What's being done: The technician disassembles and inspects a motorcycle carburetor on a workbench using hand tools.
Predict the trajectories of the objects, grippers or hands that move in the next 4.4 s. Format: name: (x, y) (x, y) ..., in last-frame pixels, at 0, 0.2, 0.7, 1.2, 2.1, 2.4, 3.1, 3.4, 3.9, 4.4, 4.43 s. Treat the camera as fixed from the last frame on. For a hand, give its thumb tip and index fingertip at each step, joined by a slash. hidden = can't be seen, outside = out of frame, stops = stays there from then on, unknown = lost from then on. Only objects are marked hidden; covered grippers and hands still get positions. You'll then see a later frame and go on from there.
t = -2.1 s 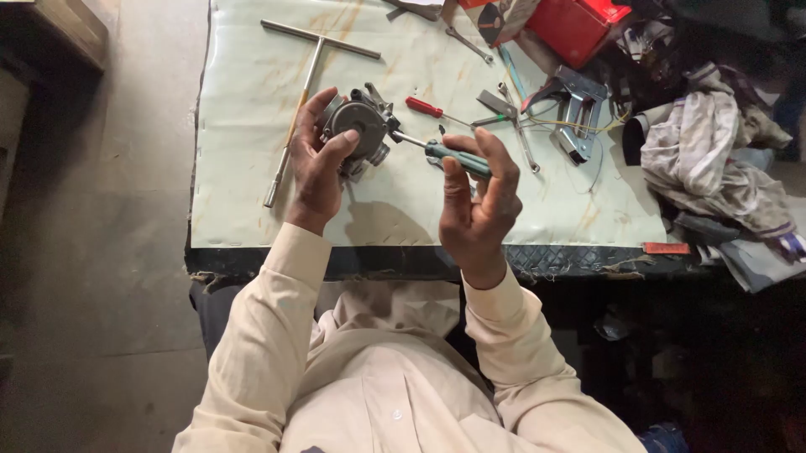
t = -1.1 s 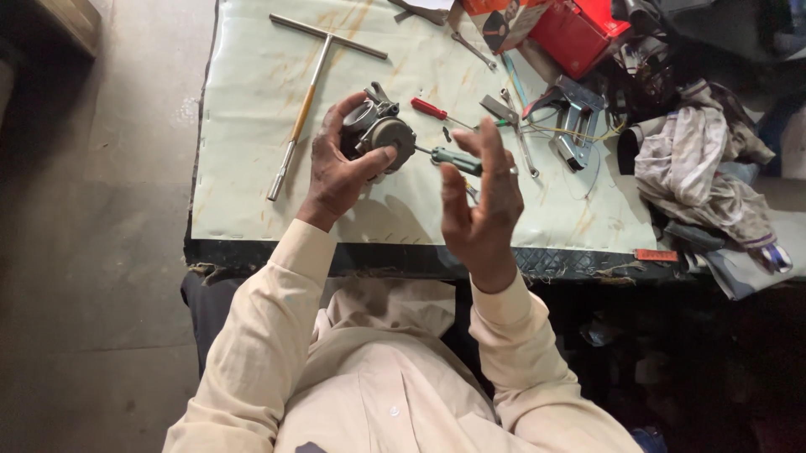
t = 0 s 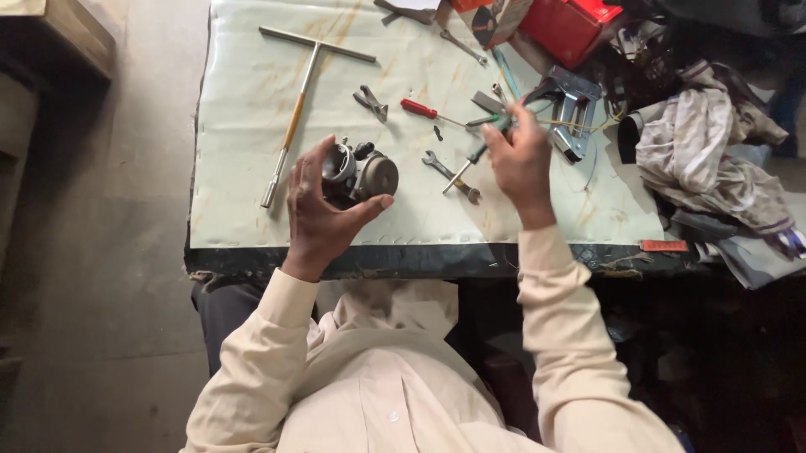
metal carburetor: (359, 174) (357, 174) (345, 171) (338, 155) (340, 157) (339, 158) stops
teal-handled screwdriver: (476, 155) (432, 165) stops
flat metal bracket: (374, 103) (374, 103) (379, 88) (382, 119) (380, 106) (383, 103) (386, 84) (380, 79) (378, 81) (361, 79) (361, 78)
left hand: (389, 200)/(331, 137) (390, 198)/(322, 144) (361, 191)/(313, 158) (357, 174)/(304, 132) (358, 183)/(305, 130) (356, 181)/(304, 130) (321, 164)/(287, 125) (329, 64)/(334, 67) (347, 55)/(359, 73) (327, 53)/(332, 66) (328, 54)/(334, 70)
right hand: (485, 129)/(502, 107) (438, 94)/(443, 77) (383, 98)/(388, 80) (393, 97)/(391, 95) (384, 89)/(388, 100) (390, 80)/(393, 95) (400, 81)/(392, 68) (400, 69)/(394, 66) (392, 54)/(386, 58) (354, 80)/(353, 40) (355, 79)/(353, 42)

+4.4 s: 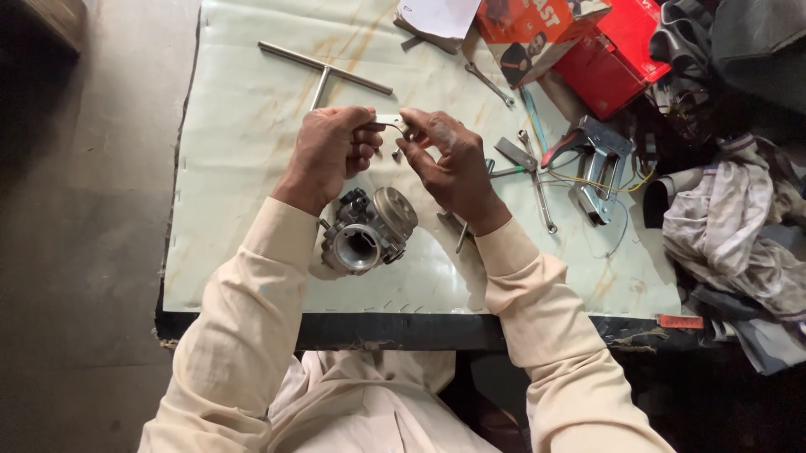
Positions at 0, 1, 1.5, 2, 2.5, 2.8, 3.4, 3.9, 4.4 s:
metal carburetor: (368, 230) (368, 230) (368, 230) (368, 230) (368, 230) (366, 205) (361, 206) (361, 216) (363, 213)
flat metal bracket: (393, 121) (406, 139) (404, 133) (408, 138) (460, 103) (446, 120) (382, 178) (366, 188) (372, 188)
left hand: (370, 109)/(374, 125) (395, 134)/(391, 116) (387, 125)/(394, 113) (398, 130)/(397, 112) (415, 273)/(396, 193) (365, 207)/(352, 150) (348, 202)/(324, 156) (352, 204)/(348, 179) (353, 201)/(349, 179)
right hand: (398, 144)/(403, 107) (422, 128)/(425, 129) (419, 125)/(418, 126) (426, 119)/(414, 134) (466, 116)/(469, 97) (458, 123)/(455, 104) (404, 178)/(402, 157) (395, 182)/(395, 165) (434, 184)/(434, 174)

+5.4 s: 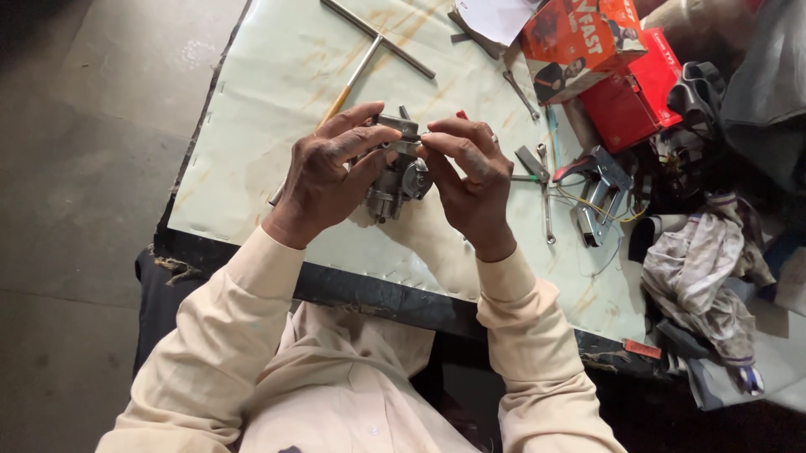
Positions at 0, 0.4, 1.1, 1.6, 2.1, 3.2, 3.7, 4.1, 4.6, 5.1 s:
left hand: (389, 156)/(393, 131) (390, 153)/(392, 131) (391, 151)/(391, 128) (390, 152)/(392, 127) (392, 151)/(393, 126) (385, 148)/(391, 125) (384, 148)/(390, 125) (384, 148)/(391, 124) (382, 144)/(389, 123) (374, 147)/(378, 125)
right hand: (420, 149)/(424, 138) (426, 153)/(428, 142) (419, 148)/(425, 137) (420, 154)/(421, 137) (422, 147)/(430, 135) (430, 153)/(435, 139) (431, 153)/(435, 139) (429, 147)/(439, 138) (443, 133)/(442, 121) (432, 127)/(432, 124)

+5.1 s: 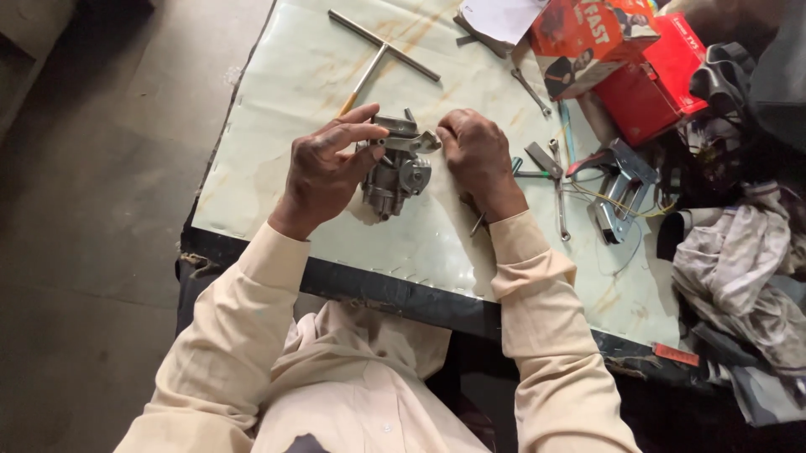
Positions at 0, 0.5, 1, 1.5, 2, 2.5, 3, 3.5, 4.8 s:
metal carburetor: (394, 170) (399, 170) (389, 173) (376, 179) (375, 178) (378, 180) (377, 179) (375, 181) (396, 166)
flat metal bracket: (411, 143) (416, 142) (409, 147) (373, 151) (372, 150) hidden hidden hidden (412, 139)
left hand: (381, 151)/(383, 129) (382, 148)/(386, 129) (374, 150)/(377, 130) (373, 148)/(378, 132) (373, 148)/(377, 128) (362, 144)/(371, 127) (368, 141)/(375, 128) (370, 142)/(375, 126) (381, 146)/(380, 130)
right hand: (438, 132)/(439, 129) (460, 110)/(454, 116) (449, 123)/(450, 109) (383, 150)/(374, 138) (376, 146)/(373, 136) (370, 145)/(374, 133) (376, 145)/(376, 132) (374, 147)/(375, 130) (491, 163)/(517, 153)

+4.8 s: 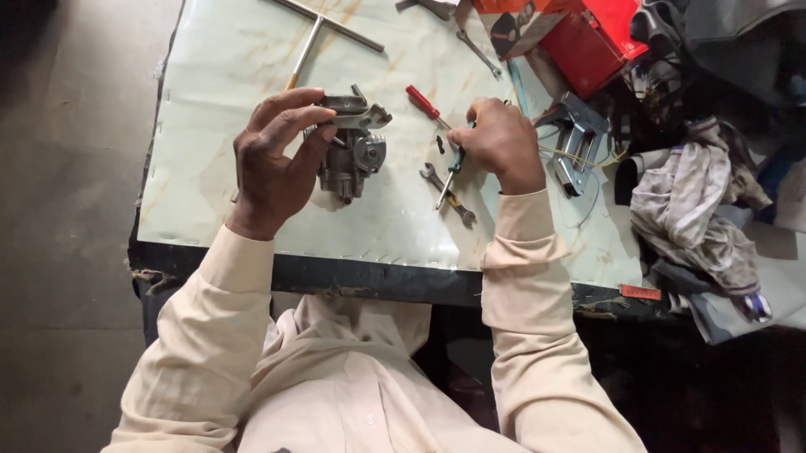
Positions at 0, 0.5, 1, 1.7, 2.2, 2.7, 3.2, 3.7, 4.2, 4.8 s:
red-handled screwdriver: (433, 113) (418, 78) (407, 109) (384, 127) (370, 131) (372, 132) (370, 134) stops
right hand: (449, 135)/(473, 122) (420, 98)/(420, 56) (443, 112)/(471, 81) (410, 128)/(441, 104) (401, 138)/(414, 99) (395, 133)/(412, 103) (396, 132)/(408, 97) (396, 137)/(410, 88) (384, 133)/(404, 93) (388, 132)/(409, 92)

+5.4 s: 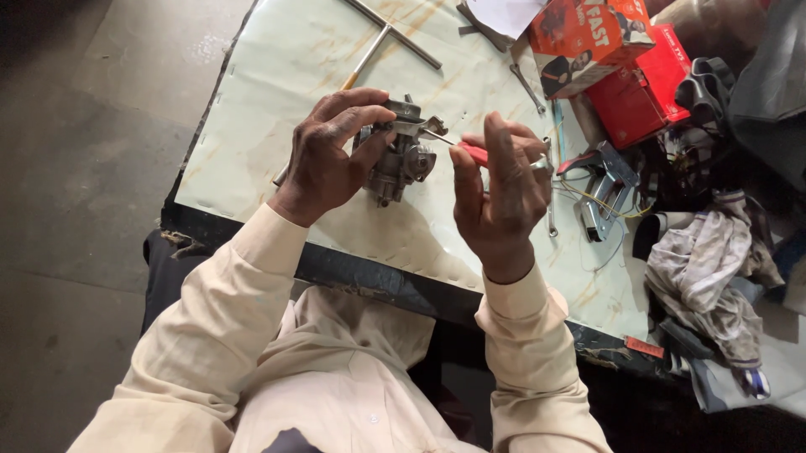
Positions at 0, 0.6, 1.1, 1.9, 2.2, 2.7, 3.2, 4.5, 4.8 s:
metal carburetor: (398, 155) (398, 155) (398, 156) (395, 162) (393, 161) (391, 162) (391, 163) (386, 170) (386, 161)
red-handled screwdriver: (467, 150) (466, 149) (466, 150) (431, 163) (431, 160) (425, 155) (414, 144) hidden hidden
right hand: (458, 147)/(489, 113) (461, 149)/(502, 107) (459, 146)/(484, 116) (431, 165)/(457, 141) (435, 160)/(465, 132) (428, 156)/(444, 123) (409, 143)/(418, 99) (412, 146)/(434, 107) (402, 156)/(421, 115)

